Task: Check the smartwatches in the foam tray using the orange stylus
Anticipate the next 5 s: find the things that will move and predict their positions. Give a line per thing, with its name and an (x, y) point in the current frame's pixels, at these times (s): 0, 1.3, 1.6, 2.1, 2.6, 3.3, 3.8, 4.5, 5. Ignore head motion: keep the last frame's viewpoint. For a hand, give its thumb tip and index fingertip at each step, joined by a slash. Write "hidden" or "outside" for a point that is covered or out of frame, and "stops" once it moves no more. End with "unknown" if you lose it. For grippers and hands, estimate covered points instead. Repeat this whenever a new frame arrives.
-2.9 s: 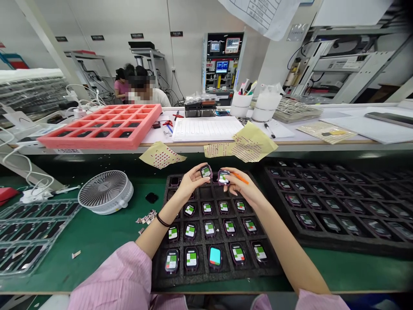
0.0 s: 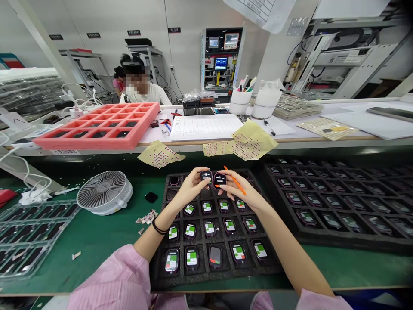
purple smartwatch: (220, 180) (223, 180) (223, 181) (226, 182) (222, 181) (224, 180) (229, 183) (222, 183) (227, 181)
left hand: (212, 179)/(210, 171) (209, 178)/(209, 172) (210, 176)/(210, 177) (215, 187)/(211, 177) (210, 177)/(210, 174) (211, 183)/(210, 174) (210, 177)/(210, 180) (212, 181)/(209, 178) (214, 185)/(213, 178)
right hand: (221, 186)/(218, 173) (223, 182)/(220, 173) (223, 181)/(220, 174) (227, 175)/(221, 174) (222, 184)/(219, 174) (222, 184)/(220, 174) (225, 178)/(223, 177) (222, 184)/(218, 174) (222, 184)/(221, 175)

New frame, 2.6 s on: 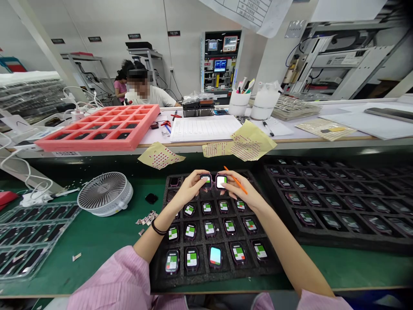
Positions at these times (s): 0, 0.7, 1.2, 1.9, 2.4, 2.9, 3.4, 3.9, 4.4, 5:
orange stylus: (237, 181) (237, 181) (240, 180) (236, 182) (239, 180) (237, 180) (229, 187) (237, 192) (232, 194) (260, 190)
purple smartwatch: (206, 180) (207, 181) (205, 186) (204, 183) (208, 184) (207, 179) (211, 187) (215, 196) (216, 199) (213, 191)
purple smartwatch: (221, 182) (223, 181) (229, 184) (221, 183) (226, 182) (223, 180) (217, 183) (221, 193) (222, 197) (218, 190)
left hand: (210, 178)/(210, 174) (210, 184)/(210, 174) (210, 178)/(210, 180) (212, 182)/(208, 179) (213, 185)/(213, 179) (211, 190)/(210, 171) (215, 195)/(217, 181) (217, 204)/(223, 184) (219, 206)/(225, 187) (215, 198)/(219, 180)
right hand: (221, 185)/(218, 175) (221, 185)/(220, 174) (224, 178)/(222, 177) (222, 185)/(217, 174) (221, 185)/(221, 176) (222, 185)/(219, 173) (216, 188)/(211, 177) (221, 197)/(212, 185) (218, 204)/(211, 189) (262, 178)/(238, 187)

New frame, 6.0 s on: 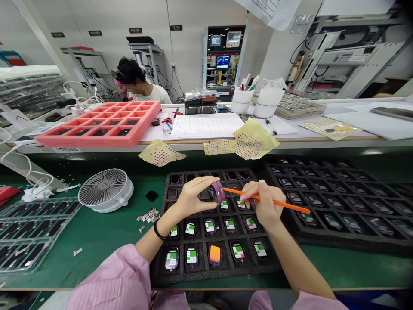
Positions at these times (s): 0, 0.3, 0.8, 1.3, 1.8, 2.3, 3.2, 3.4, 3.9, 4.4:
orange stylus: (266, 200) (270, 204) (261, 204) (234, 187) (238, 183) (234, 182) hidden hidden (264, 178) (243, 175)
purple smartwatch: (216, 192) (217, 191) (216, 190) (212, 187) (212, 181) (208, 186) (206, 191) (206, 191) (206, 191) hidden
purple smartwatch: hidden hidden hidden hidden hidden hidden (175, 208) (174, 206) (199, 180) (205, 182)
purple smartwatch: (251, 188) (251, 188) (251, 188) (251, 188) (251, 188) (251, 188) (248, 188) (249, 187) (241, 178) (226, 180)
left hand: (217, 200)/(221, 182) (218, 199)/(221, 182) (218, 199)/(222, 181) (216, 193)/(219, 180) (219, 191)/(215, 172) (211, 194)/(211, 182) (174, 216)/(175, 206) (175, 212)/(172, 202) (203, 189)/(201, 177) (208, 177)/(212, 176)
right hand: (261, 185)/(240, 202) (264, 189)/(242, 206) (255, 189)/(237, 204) (213, 192)/(229, 189) (223, 180)/(235, 186) (220, 180)/(231, 184) (250, 179)/(245, 184) (248, 180)/(245, 185) (243, 173)/(237, 172) (226, 172)/(222, 173)

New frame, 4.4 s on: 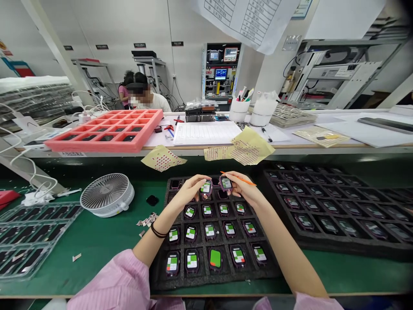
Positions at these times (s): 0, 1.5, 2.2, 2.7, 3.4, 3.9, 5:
left hand: (208, 180)/(212, 180) (215, 193)/(211, 176) (211, 183)/(211, 178) (209, 180)/(213, 181) (211, 181)/(211, 184) (213, 184)/(211, 182) (213, 189)/(212, 178)
right hand: (226, 176)/(222, 177) (226, 183)/(222, 177) (224, 186)/(220, 178) (225, 180)/(221, 180) (225, 181)/(222, 180) (226, 179)/(223, 179) (223, 189)/(222, 178)

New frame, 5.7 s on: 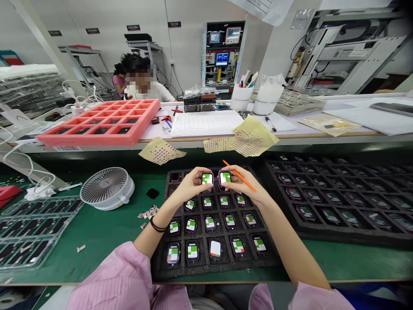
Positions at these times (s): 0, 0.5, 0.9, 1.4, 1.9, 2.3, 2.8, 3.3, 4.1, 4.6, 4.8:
orange stylus: (239, 176) (241, 175) (241, 175) (240, 175) (240, 175) (240, 175) (231, 184) (240, 187) (244, 185) (268, 198) (267, 198)
purple smartwatch: (207, 179) (207, 181) (208, 177) (206, 179) (206, 179) (206, 178) (211, 185) (215, 191) (216, 189) (212, 186) (212, 186)
purple smartwatch: (225, 178) (228, 178) (224, 175) (225, 176) (226, 177) (224, 176) (217, 181) (221, 188) (222, 188) (219, 184) (219, 184)
left hand: (214, 184)/(210, 174) (214, 181)/(212, 176) (211, 179)/(212, 168) (208, 174)/(211, 171) (209, 175)/(211, 171) (214, 187)/(212, 170) (211, 189)/(218, 175) (218, 197)/(224, 179) (218, 196)/(223, 179) (215, 194)/(220, 174) (215, 194)/(220, 175)
right hand: (222, 184)/(222, 172) (222, 178)/(225, 173) (226, 177)/(222, 169) (224, 179)/(222, 170) (222, 180)/(223, 172) (227, 174)/(221, 169) (218, 185)/(213, 171) (222, 192)/(213, 181) (230, 178)/(216, 170) (263, 183)/(242, 199) (264, 184)/(241, 199)

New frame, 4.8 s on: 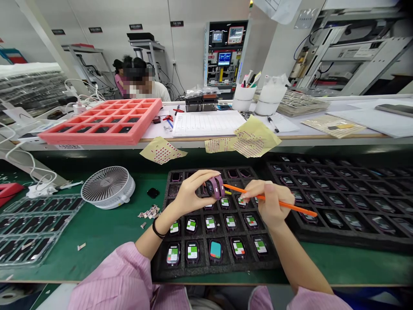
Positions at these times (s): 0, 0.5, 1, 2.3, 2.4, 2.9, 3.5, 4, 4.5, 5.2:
orange stylus: (270, 200) (271, 205) (266, 201) (249, 177) (248, 176) (257, 178) (259, 182) (222, 189) (211, 199) (224, 173)
purple smartwatch: (214, 187) (216, 188) (217, 188) (206, 175) (209, 174) (210, 178) (232, 184) (237, 187) (237, 187) hidden
purple smartwatch: (220, 185) (221, 185) (222, 186) (230, 175) (230, 175) (249, 183) (253, 186) (252, 187) (252, 187) hidden
purple smartwatch: (191, 205) (191, 205) (191, 205) (191, 205) (191, 205) (191, 205) (191, 205) (191, 205) (188, 207) (198, 174)
purple smartwatch: (208, 203) (208, 203) (208, 203) (208, 203) (208, 203) (208, 203) (208, 203) (208, 203) (206, 204) (211, 173)
left hand: (216, 195)/(222, 176) (216, 196)/(223, 178) (216, 194)/(223, 177) (211, 184)/(208, 166) (213, 184)/(212, 167) (215, 187)/(216, 175) (231, 191)/(232, 184) (185, 207)/(193, 199) (186, 214)/(192, 201) (205, 176)/(204, 163)

